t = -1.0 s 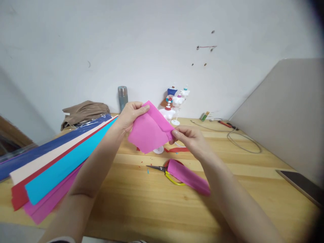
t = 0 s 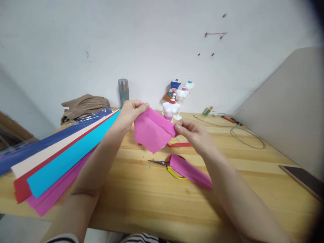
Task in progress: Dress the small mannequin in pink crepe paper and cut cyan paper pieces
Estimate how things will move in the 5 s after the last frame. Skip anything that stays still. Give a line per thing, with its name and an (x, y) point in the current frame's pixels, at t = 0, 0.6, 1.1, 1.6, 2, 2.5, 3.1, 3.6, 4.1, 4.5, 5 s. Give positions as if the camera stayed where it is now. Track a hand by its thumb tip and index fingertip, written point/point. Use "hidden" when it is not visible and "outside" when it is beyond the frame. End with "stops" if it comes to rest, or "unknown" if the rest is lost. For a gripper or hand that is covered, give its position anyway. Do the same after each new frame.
pink crepe paper sheet: (153, 130) (161, 141) (159, 136) (158, 131) (158, 132) (154, 126) (154, 126) (155, 130) (152, 132) (153, 130) (157, 114)
left hand: (152, 104)/(145, 112) (168, 130)/(161, 131) (159, 137)/(153, 136) (144, 117)/(139, 114) (141, 109)/(137, 105) (143, 110)/(140, 108) (143, 107)/(139, 107) (144, 113)/(140, 114) (143, 113)/(141, 115) (141, 113)/(142, 112) (157, 90)/(158, 91)
right hand: (170, 126)/(177, 133) (164, 131)/(172, 133) (168, 131)/(170, 122) (182, 122)/(180, 121) (183, 123)/(181, 120) (176, 123)/(178, 123) (172, 126)/(178, 132) (173, 127)/(179, 132) (167, 133)/(170, 136) (168, 131)/(172, 135) (173, 122)/(179, 128)

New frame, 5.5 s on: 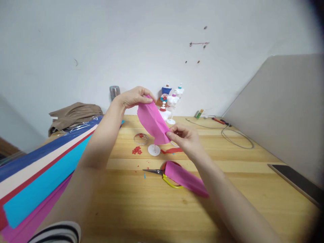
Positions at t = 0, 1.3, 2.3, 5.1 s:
pink crepe paper sheet: (153, 121) (153, 120) (148, 122) (151, 129)
left hand: (153, 103)/(155, 101) (149, 100)/(151, 95) (149, 99)/(153, 97) (162, 113)/(158, 119)
right hand: (163, 133)/(170, 138) (168, 131)/(176, 136) (164, 132)/(170, 136) (162, 129)/(165, 123)

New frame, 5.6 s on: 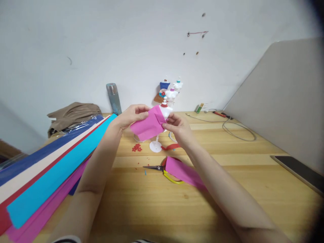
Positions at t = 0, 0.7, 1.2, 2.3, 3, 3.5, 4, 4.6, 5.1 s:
pink crepe paper sheet: (150, 124) (152, 125) (151, 120) (154, 123) (155, 124) (159, 124) (159, 123) stops
left hand: (153, 117)/(153, 115) (159, 121)/(161, 105) (141, 121)/(144, 109) (148, 119)/(155, 119) (154, 119)/(154, 118) (159, 122)/(162, 120) (160, 121)/(162, 122) (158, 127)/(159, 122) unknown

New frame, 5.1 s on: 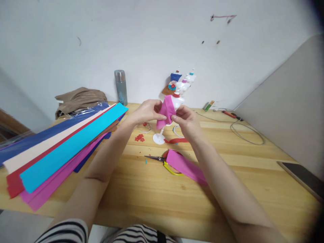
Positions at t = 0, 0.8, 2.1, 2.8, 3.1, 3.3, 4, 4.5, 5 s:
pink crepe paper sheet: (166, 112) (164, 113) (170, 109) (171, 108) (168, 109) (168, 108) (169, 107) stops

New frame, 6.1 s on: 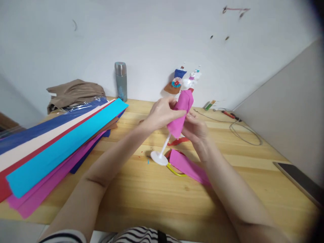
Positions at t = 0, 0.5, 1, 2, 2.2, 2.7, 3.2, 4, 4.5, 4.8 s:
pink crepe paper sheet: (181, 113) (178, 117) (180, 106) (178, 109) (176, 109) (176, 110) (174, 109) (174, 110) (174, 112) (174, 114)
small white mannequin with red collar: (177, 123) (174, 128) (186, 112) (182, 114) stops
right hand: (183, 113)/(179, 111) (179, 115)/(177, 114) (183, 109)/(188, 106) (180, 111)/(183, 107) (180, 111)/(182, 107) (179, 111)/(182, 108) (178, 112)/(181, 109) (178, 114)/(180, 112) stops

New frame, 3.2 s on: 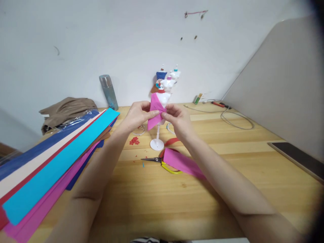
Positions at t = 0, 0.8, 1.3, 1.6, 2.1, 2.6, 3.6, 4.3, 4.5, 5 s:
pink crepe paper sheet: (155, 111) (155, 111) (156, 114) (155, 116) (152, 119) stops
left hand: (160, 112)/(158, 111) (163, 112)/(159, 107) (165, 113)/(161, 109) (162, 110)/(160, 110) (153, 101)/(157, 101) (154, 98)/(157, 101) (160, 99)/(160, 101) stops
right hand: (158, 113)/(162, 110) (158, 115)/(162, 112) (159, 115)/(163, 113) (158, 117)/(163, 113) (158, 118)/(162, 114) (160, 111)/(162, 114) (162, 109)/(162, 111) (159, 120)/(169, 118) (159, 120)/(169, 120) (160, 121)/(168, 123)

